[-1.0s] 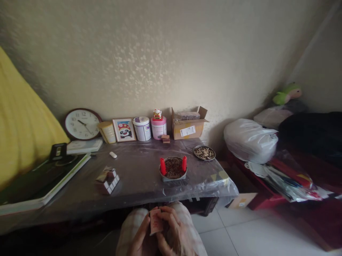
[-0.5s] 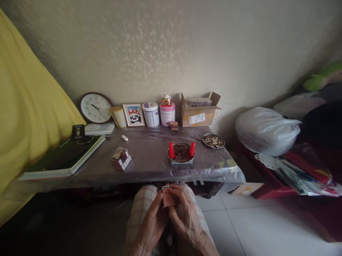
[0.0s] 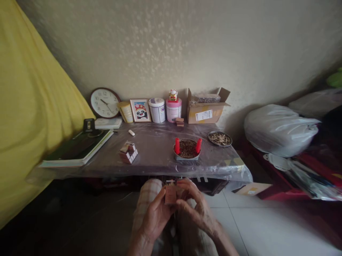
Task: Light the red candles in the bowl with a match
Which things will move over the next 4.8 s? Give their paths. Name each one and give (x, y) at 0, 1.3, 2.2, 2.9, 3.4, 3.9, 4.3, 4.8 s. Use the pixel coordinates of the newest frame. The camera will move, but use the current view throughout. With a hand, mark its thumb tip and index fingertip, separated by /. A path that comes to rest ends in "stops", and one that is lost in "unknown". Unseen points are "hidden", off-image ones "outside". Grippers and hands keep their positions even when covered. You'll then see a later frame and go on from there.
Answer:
small reddish-brown matchbox: (170, 194) (172, 209) (171, 206) (167, 193) (169, 191) (171, 190) stops
wooden matchstick: hidden hidden (182, 179) hidden hidden (178, 196) (180, 194) (188, 179)
left hand: (167, 189)/(173, 186) (170, 197)/(176, 203) (167, 196)/(175, 195) (164, 188)/(167, 184) (164, 186)/(165, 185) (163, 186)/(167, 181) (173, 195)/(170, 183) (166, 191)/(170, 186)
right hand: (178, 199)/(177, 187) (177, 199)/(177, 202) (189, 185)/(182, 185) unknown

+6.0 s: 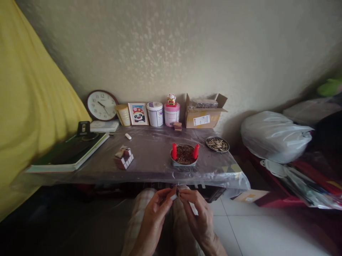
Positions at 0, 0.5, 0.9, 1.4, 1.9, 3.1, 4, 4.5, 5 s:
small reddish-brown matchbox: (175, 194) (175, 192) (177, 189) (178, 190) (165, 194) (162, 194) (159, 193) stops
wooden matchstick: (179, 192) (180, 190) (188, 185) (215, 168) (225, 161) (207, 150) (203, 146) stops
left hand: (170, 197)/(171, 191) (170, 195)/(172, 189) (174, 190)/(177, 185) (173, 191)/(176, 187) (161, 195)/(163, 192) (158, 195)/(159, 191) (155, 195)/(157, 191) stops
right hand: (184, 201)/(180, 199) (186, 200)/(181, 199) (199, 197)/(195, 195) (220, 173)/(218, 172) (229, 162)/(225, 162) (212, 153)/(211, 154) (207, 147)/(206, 148) stops

